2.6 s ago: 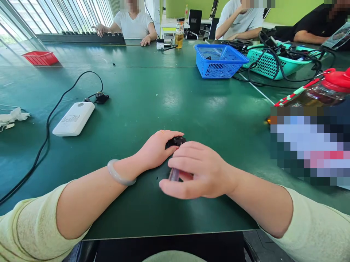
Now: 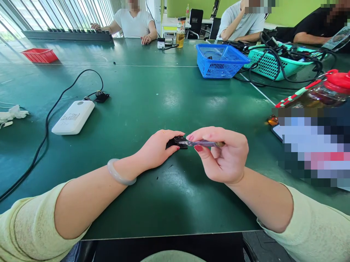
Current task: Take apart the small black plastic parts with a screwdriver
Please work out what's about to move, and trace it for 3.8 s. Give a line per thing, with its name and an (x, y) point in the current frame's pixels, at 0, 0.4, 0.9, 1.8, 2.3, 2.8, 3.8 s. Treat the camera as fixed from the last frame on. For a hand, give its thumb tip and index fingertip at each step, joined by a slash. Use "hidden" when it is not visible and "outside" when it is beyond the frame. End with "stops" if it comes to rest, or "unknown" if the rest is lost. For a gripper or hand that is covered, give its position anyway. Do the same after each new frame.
clear-handled screwdriver: (203, 143) (199, 148) (205, 144) (179, 170) (213, 129) (210, 122) hidden
black plastic base: (177, 143) (175, 143) (177, 143) (176, 141) (177, 143) (177, 144) (170, 148)
small black plastic insert: hidden hidden hidden hidden (181, 132) (185, 125) (185, 125)
left hand: (179, 146)/(185, 138) (178, 146)/(186, 139) (178, 146)/(185, 138) (177, 145)/(186, 135) (177, 147)/(182, 128) (178, 150)/(184, 127) (177, 148)/(188, 144)
right hand: (197, 146)/(200, 141) (194, 148)/(190, 149) (199, 145)/(201, 143) (176, 169)/(171, 183) (204, 132)/(211, 124) (207, 123)/(218, 100) (174, 149)/(154, 140)

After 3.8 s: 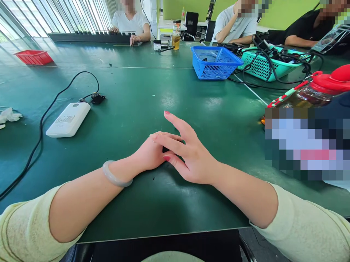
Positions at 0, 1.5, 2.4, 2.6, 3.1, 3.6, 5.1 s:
clear-handled screwdriver: hidden (190, 130) (189, 133) (194, 132) (190, 137) (202, 133) (206, 115)
black plastic base: (166, 149) (173, 145) stops
left hand: (172, 149)/(183, 145) (177, 150)/(182, 138) (176, 150)/(182, 134) (176, 150)/(181, 131) (178, 151)/(183, 134) (176, 151)/(182, 131) (175, 153)/(175, 129)
right hand: (169, 150)/(149, 141) (185, 132)/(181, 122) (187, 134)/(184, 126) (193, 132)/(191, 121) (188, 138)/(185, 130) (202, 134)/(200, 121) (209, 111)/(211, 109)

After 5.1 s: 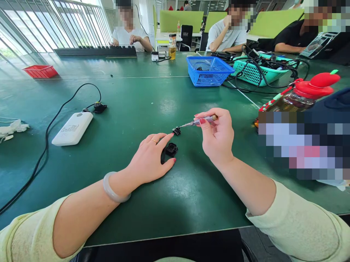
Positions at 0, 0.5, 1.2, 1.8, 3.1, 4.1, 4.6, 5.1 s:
clear-handled screwdriver: (199, 122) (197, 125) (197, 128) (196, 128) (194, 132) stops
black plastic base: (170, 151) (172, 149) (111, 130) (91, 132) (86, 137) stops
small black plastic insert: (177, 131) (175, 142) hidden hidden hidden hidden hidden hidden
left hand: (173, 157)/(173, 134) (178, 155)/(177, 133) (114, 135)/(119, 127) (98, 128)/(99, 125) (84, 134)/(86, 129) stops
right hand: (201, 118)/(203, 116) (198, 118)/(201, 118) (201, 117)/(203, 117) (200, 119)/(201, 117) (196, 123)/(196, 119) stops

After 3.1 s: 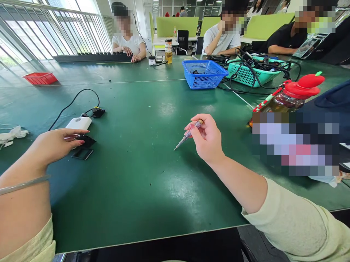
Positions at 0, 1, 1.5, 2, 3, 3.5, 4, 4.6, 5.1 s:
black plastic base: (85, 141) (84, 141) (85, 142) (85, 142) (87, 144) (88, 145) (88, 145) (95, 141) (101, 139)
flat black plastic frame: (83, 153) (83, 153) (83, 153) (83, 153) (83, 153) (84, 159) (70, 151) hidden hidden
left hand: (83, 138)/(85, 134) (82, 138)/(82, 132) (82, 138)/(82, 134) (81, 137)/(84, 134) (89, 142)/(87, 139) (84, 163)/(76, 165) (80, 138)/(78, 145) (99, 135)/(85, 136) (110, 137)/(104, 133)
right hand: (190, 125)/(191, 122) (189, 125)/(190, 121) (189, 125)/(190, 121) (188, 125)/(189, 121) (188, 126)/(189, 121) (189, 125)/(189, 121) (189, 127)/(188, 123) (188, 127)/(188, 124) (183, 135)/(178, 129)

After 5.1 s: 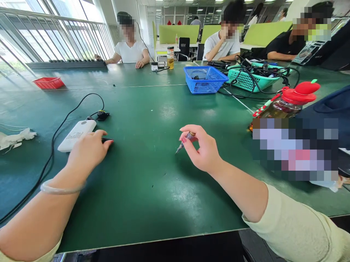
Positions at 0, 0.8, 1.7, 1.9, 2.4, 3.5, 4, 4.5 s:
clear-handled screwdriver: (185, 141) (194, 141) (191, 146) (192, 148) (194, 144) (198, 146) (196, 148) (198, 164)
black plastic base: (106, 141) (174, 158) stops
left hand: (114, 140)/(109, 136) (177, 163)/(179, 148) (176, 163)/(181, 152) (176, 163)/(180, 152) stops
right hand: (184, 139)/(180, 133) (192, 140)/(196, 130) (180, 145)/(190, 142) (182, 144)/(192, 146) (195, 129)/(194, 142) (202, 126)/(200, 144) (197, 133)/(195, 148) (184, 157)/(187, 170)

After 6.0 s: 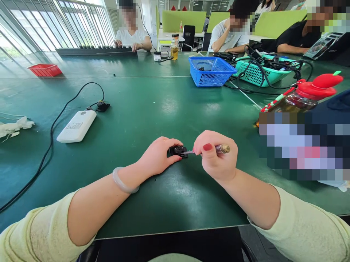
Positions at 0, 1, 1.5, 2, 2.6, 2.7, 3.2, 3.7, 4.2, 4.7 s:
clear-handled screwdriver: (205, 151) (202, 156) (204, 156) (191, 182) (208, 148) (207, 149) (207, 152) (185, 188) (206, 142) (206, 145)
right hand: (202, 142)/(201, 160) (219, 154)/(199, 164) (221, 154)/(200, 163) (174, 193)/(186, 185) (217, 128)/(207, 157) (214, 130)/(206, 159) (210, 139)/(207, 163) (159, 208)/(185, 190) (222, 115)/(207, 145) (219, 122)/(204, 151)

